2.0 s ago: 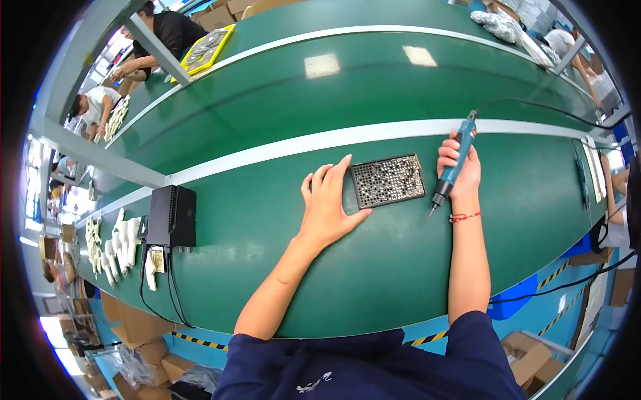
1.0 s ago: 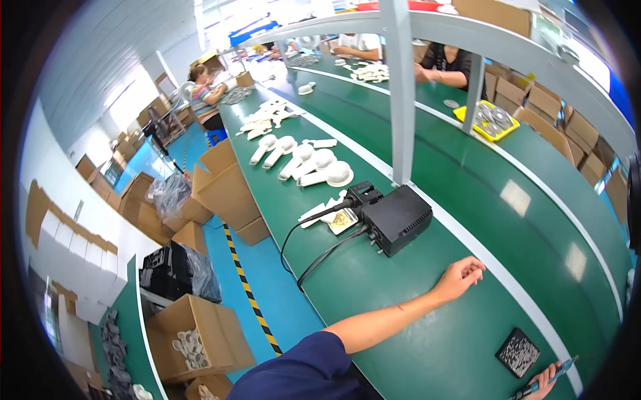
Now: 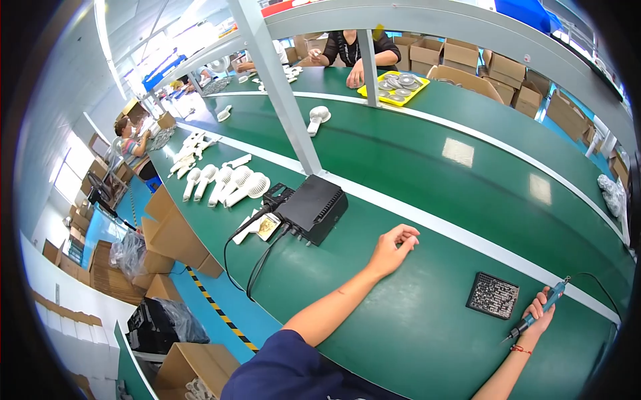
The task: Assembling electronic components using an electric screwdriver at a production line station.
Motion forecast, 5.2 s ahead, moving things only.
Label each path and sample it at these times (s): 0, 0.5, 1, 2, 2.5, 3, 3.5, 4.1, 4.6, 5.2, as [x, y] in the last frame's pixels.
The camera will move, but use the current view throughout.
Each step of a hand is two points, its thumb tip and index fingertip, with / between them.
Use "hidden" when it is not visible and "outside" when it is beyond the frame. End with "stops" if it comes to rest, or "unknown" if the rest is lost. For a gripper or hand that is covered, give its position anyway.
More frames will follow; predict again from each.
teal electric screwdriver: [536, 311] [533, 309] [542, 309] [534, 306] [537, 322] [534, 320] [537, 325] [529, 345] [540, 343] [521, 317]
white handheld fan: [317, 119] [317, 119] [317, 119] [317, 119] [351, 126] [367, 134] [412, 282] [414, 285] [414, 285] [422, 308]
black screw tray: [493, 296] [493, 296] [493, 296] [493, 296] [493, 296] [493, 296] [493, 296] [484, 297] [479, 300] [479, 300]
left hand: [414, 238]/[417, 234] [410, 233]/[413, 230] [422, 228]/[426, 227] [414, 224]/[417, 223] [351, 138]/[352, 135] [359, 140]/[369, 131] [410, 308]/[428, 287] [459, 312]/[489, 270] [442, 310]/[471, 265] [410, 325]/[422, 306]
right hand: [553, 297]/[548, 288] [550, 297]/[546, 288] [556, 297]/[553, 287] [552, 293]/[550, 280] [557, 310]/[556, 297] [552, 310]/[550, 294] [575, 324]/[563, 292] [558, 354]/[550, 327] [570, 352]/[560, 325] [537, 350]/[538, 307]

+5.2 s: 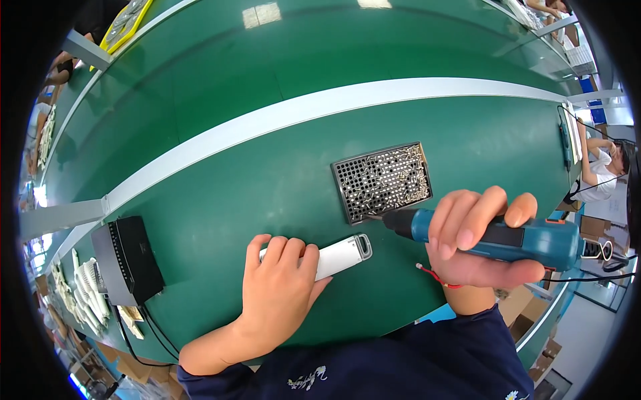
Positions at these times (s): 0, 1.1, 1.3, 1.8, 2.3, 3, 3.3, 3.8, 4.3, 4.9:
teal electric screwdriver: [486, 235] [492, 243] [490, 248] [462, 307] [479, 280] [442, 312] [480, 269] [483, 265] [486, 298] [476, 315]
left hand: [320, 279]/[312, 254] [353, 264]/[350, 253] [350, 276]/[348, 267] [346, 266]/[353, 244] [350, 263]/[353, 241] [346, 262]/[349, 240] [349, 258]/[352, 236] [343, 244]/[349, 227] [354, 272]/[355, 265] [358, 262]/[363, 253]
right hand: [539, 291]/[519, 218] [579, 256]/[555, 201] [567, 262]/[525, 228] [470, 377]/[462, 287] [512, 358]/[501, 255] [436, 388]/[416, 297] [521, 337]/[501, 242] [549, 330]/[534, 246] [541, 347]/[492, 300] [505, 379]/[510, 310]

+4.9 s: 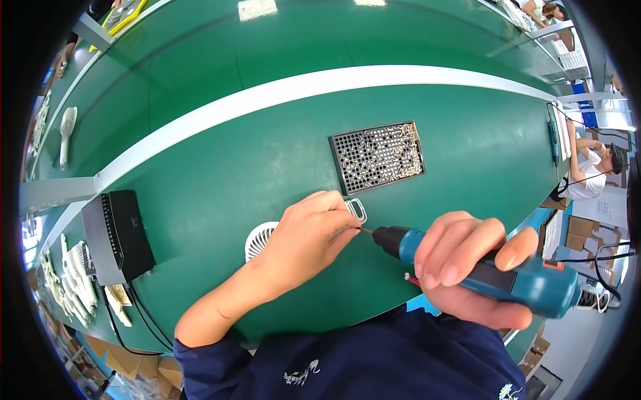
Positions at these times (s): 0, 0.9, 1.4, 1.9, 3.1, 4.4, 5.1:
teal electric screwdriver: [479, 267] [472, 269] [476, 262] [471, 271] [477, 177] [472, 183] [470, 165]
white handheld fan: [304, 229] [302, 230] [300, 230] [302, 229] [293, 241] outside outside
white handheld fan: [66, 133] [66, 133] [66, 133] [66, 133] [66, 133] [130, 82] [261, 237]
left hand: [353, 235]/[358, 225] [349, 234]/[357, 221] [348, 229]/[352, 223] [350, 231]/[354, 222] [326, 241]/[335, 207] [130, 102]/[143, 76] [299, 245]/[299, 200]
right hand: [516, 336]/[513, 255] [487, 350]/[488, 258] [521, 326]/[503, 242] [490, 349]/[483, 261] [534, 167]/[507, 148] [514, 161]/[494, 148] [532, 189]/[495, 137]

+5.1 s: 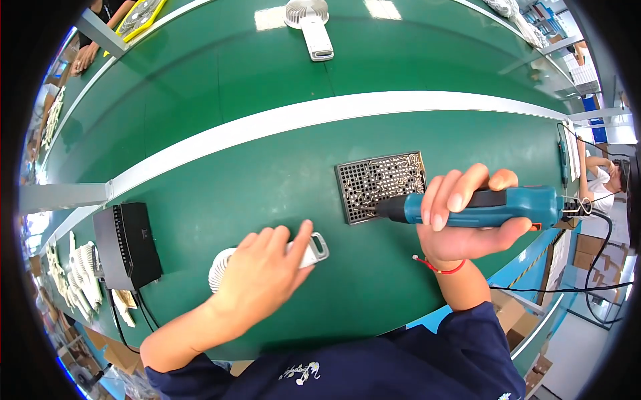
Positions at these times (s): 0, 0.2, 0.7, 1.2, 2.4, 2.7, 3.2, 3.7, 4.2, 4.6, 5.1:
teal electric screwdriver: [473, 207] [467, 207] [477, 243] [471, 267] [461, 229] [453, 222] [475, 272] [462, 318] [420, 342] [421, 340] [415, 338]
white handheld fan: [267, 262] [286, 265] [275, 272] [268, 275] [268, 276] [264, 277] [258, 287] [267, 289] stops
left hand: [304, 266]/[307, 225] [324, 269]/[325, 227] [342, 260]/[344, 247] [339, 264]/[341, 251] [334, 264]/[333, 248] [334, 263]/[333, 247] [333, 254]/[332, 245] [337, 270]/[340, 259] [333, 281]/[339, 273] stops
right hand: [533, 232]/[500, 182] [529, 228]/[494, 177] [561, 250]/[525, 212] [551, 297]/[518, 240] [513, 283]/[487, 200] [515, 270]/[477, 193] [560, 307]/[537, 244] [518, 375]/[501, 298] outside/[422, 329] outside/[417, 326] outside/[410, 324]

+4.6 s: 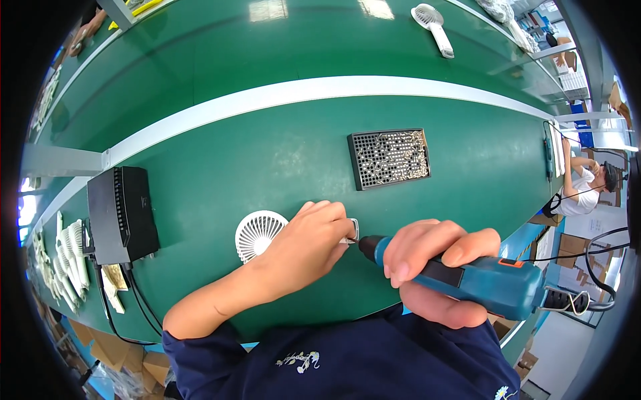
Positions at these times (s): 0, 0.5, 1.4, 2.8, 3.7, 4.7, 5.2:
teal electric screwdriver: [456, 272] [449, 270] [468, 256] [456, 287] [439, 212] [430, 205] [423, 207]
white handheld fan: [295, 235] [294, 235] [292, 236] [295, 236] [302, 232] [300, 4] [380, 2]
left hand: [340, 245]/[349, 237] [340, 246]/[347, 241] [325, 249]/[330, 226] [329, 247]/[332, 224] [338, 246]/[365, 198] [279, 61]/[287, 36] [267, 58]/[271, 41]
right hand: [465, 345]/[452, 255] [458, 344]/[445, 255] [526, 300]/[500, 238] [490, 340]/[477, 270] [459, 184]/[445, 180] [442, 180]/[430, 178] [441, 176]/[427, 172]

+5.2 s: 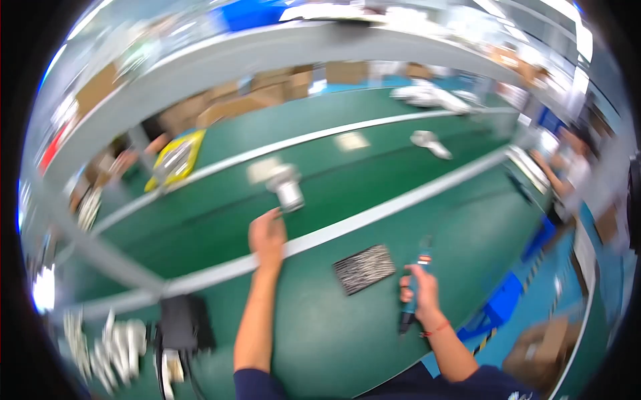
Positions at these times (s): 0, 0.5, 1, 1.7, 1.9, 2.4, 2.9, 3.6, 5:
teal electric screwdriver: [414, 293] [444, 227] [438, 231] [428, 229] [427, 234] [428, 230] [430, 233] [434, 234] [431, 240]
left hand: [280, 222]/[279, 210] [290, 242]/[291, 240] [292, 243]/[292, 241] [275, 240]/[277, 238] [275, 245]/[276, 242] [271, 244]/[274, 242] [294, 248]/[299, 244] [280, 244]/[287, 238] [282, 246]/[287, 240]
right hand: [417, 266]/[409, 268] [448, 207]/[436, 199] [445, 208]/[431, 202] [439, 207]/[424, 203] [438, 210]/[423, 205] [439, 208]/[423, 204] [439, 209]/[424, 206] [437, 211]/[430, 212] [442, 212]/[430, 214]

